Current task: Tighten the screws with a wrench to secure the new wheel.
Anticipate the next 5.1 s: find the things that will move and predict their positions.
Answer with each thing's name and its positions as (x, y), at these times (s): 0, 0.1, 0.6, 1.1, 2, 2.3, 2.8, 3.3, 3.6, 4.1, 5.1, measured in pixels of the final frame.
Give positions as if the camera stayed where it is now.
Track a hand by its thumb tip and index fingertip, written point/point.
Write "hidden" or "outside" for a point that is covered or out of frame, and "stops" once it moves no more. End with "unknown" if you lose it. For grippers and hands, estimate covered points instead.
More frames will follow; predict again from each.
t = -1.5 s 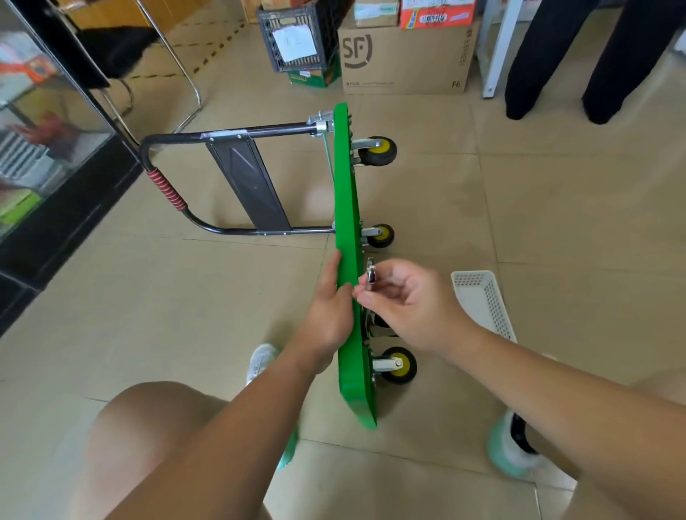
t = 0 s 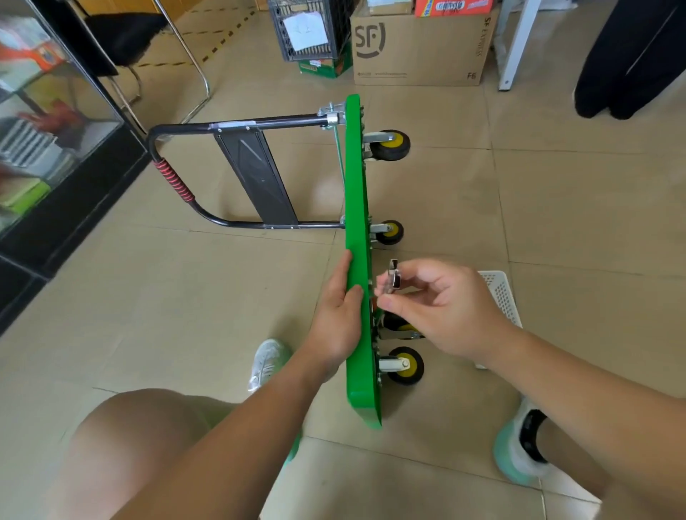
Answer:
metal wrench: (389, 287) (386, 294) (387, 312) (394, 343) (391, 265) (402, 287) (388, 317) (379, 334) (380, 349) (389, 261) (387, 320)
right hand: (381, 299)/(380, 282) (378, 307)/(376, 290) (380, 324)/(379, 304) (394, 341)/(389, 326) (387, 256)/(386, 243) (395, 299)/(392, 284) (384, 324)/(384, 308) (379, 332)/(376, 320) (379, 336)/(376, 322) (384, 251)/(384, 239) (381, 322)/(380, 308)

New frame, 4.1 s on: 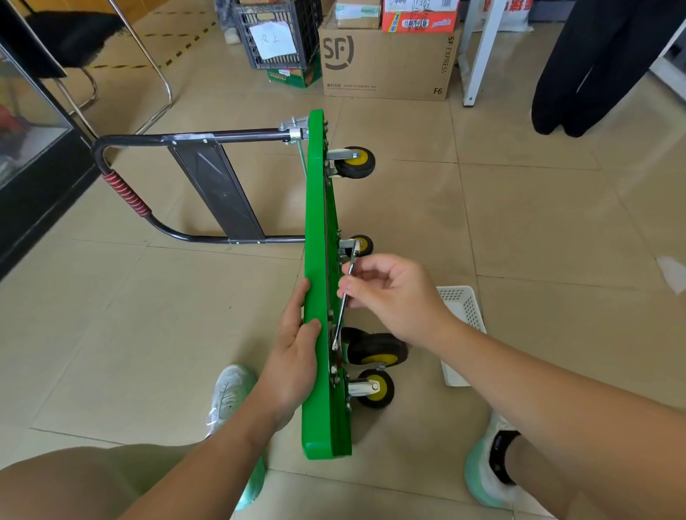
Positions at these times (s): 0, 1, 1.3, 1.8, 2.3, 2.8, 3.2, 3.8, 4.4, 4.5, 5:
metal wrench: (345, 296) (340, 366) (339, 314) (353, 356) (344, 318) (354, 317) (344, 379) (337, 313) (348, 379) (342, 388) (340, 317)
right hand: (340, 284)/(340, 272) (334, 369)/(332, 353) (333, 303)/(331, 290) (345, 364)/(347, 344) (339, 313)/(337, 303) (347, 333)/(345, 315) (342, 375)/(340, 362) (332, 305)/(327, 288) (345, 378)/(342, 361) (340, 381)/(335, 369) (334, 310)/(330, 297)

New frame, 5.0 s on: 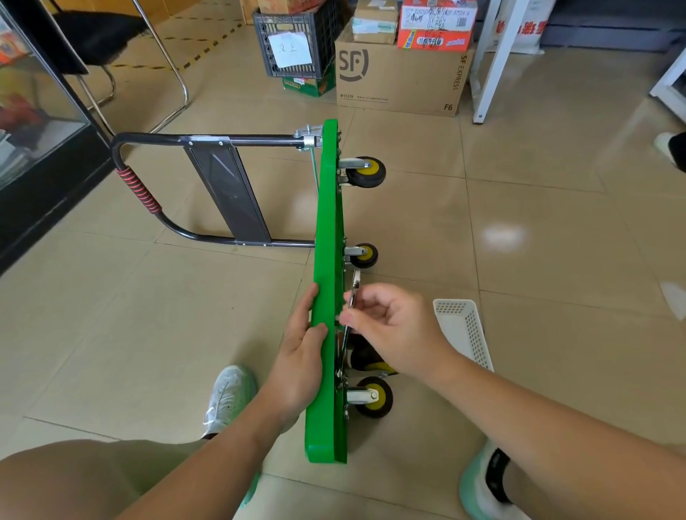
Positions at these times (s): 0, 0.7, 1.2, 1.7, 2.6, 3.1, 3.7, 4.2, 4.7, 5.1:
metal wrench: (348, 322) (354, 367) (338, 396) (339, 410) (349, 396) (359, 386) (355, 341) (367, 301) (347, 396) (341, 433)
right hand: (343, 315)/(340, 301) (349, 376)/(350, 354) (337, 388)/(336, 374) (338, 398)/(336, 384) (348, 387)/(346, 370) (355, 387)/(355, 367) (345, 359)/(349, 338) (360, 312)/(362, 294) (346, 392)/(344, 370) (341, 421)/(340, 409)

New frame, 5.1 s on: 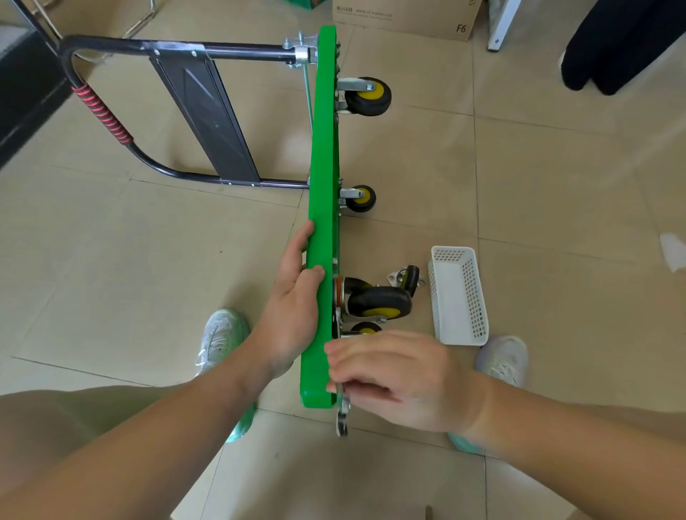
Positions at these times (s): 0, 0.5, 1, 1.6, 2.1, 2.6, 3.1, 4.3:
metal wrench: (341, 381) (341, 258) (364, 308) (354, 263) (372, 298) (345, 307) (375, 269) (343, 264)
right hand: (340, 368)/(339, 356) (336, 256)/(335, 240) (358, 320)/(360, 292) (347, 262)/(348, 248) (363, 313)/(366, 287) (337, 316)/(335, 297) (364, 288)/(366, 267) (336, 259)/(334, 238)

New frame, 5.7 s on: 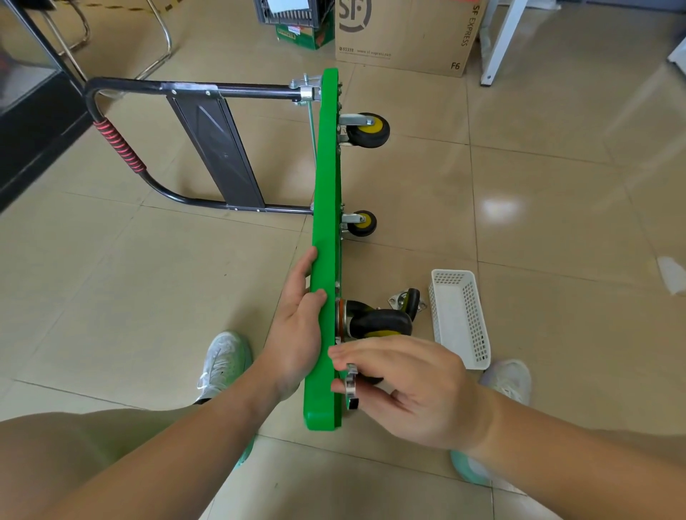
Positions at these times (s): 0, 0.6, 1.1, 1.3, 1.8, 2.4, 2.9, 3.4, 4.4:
metal wrench: (349, 381) (346, 312) (366, 320) (360, 369) (346, 288) (359, 351) (335, 382) (343, 352) (372, 324)
right hand: (346, 369)/(343, 347) (339, 321)/(337, 302) (357, 330)/(357, 308) (352, 363)/(351, 342) (339, 295)/(338, 280) (352, 351)/(351, 329) (335, 362)/(330, 350) (340, 335)/(338, 335) (369, 328)/(366, 311)

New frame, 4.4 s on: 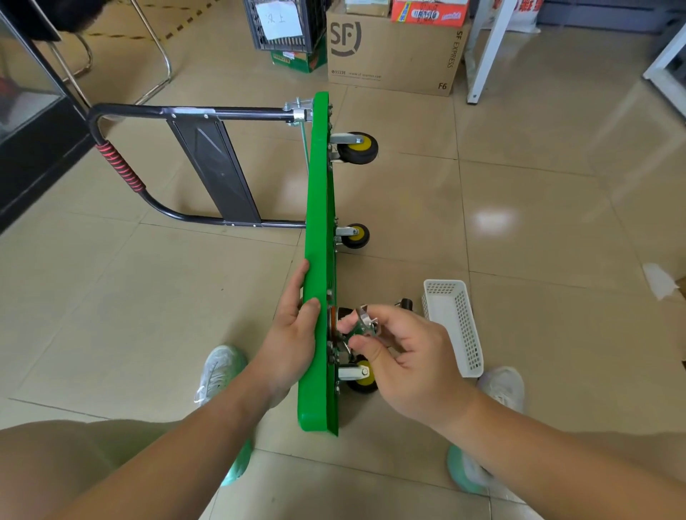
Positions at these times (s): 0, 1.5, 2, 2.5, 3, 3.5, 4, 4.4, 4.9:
metal wrench: (359, 329) (379, 401) (351, 400) (354, 409) (349, 418) (350, 414) (370, 440) (357, 422) (348, 407)
right hand: (356, 333)/(353, 317) (382, 413)/(388, 407) (349, 403)/(357, 402) (341, 400)/(338, 378) (347, 414)/(334, 391) (337, 411)/(334, 423) (366, 466)/(360, 465) (355, 454)/(349, 439) (348, 436)/(341, 417)

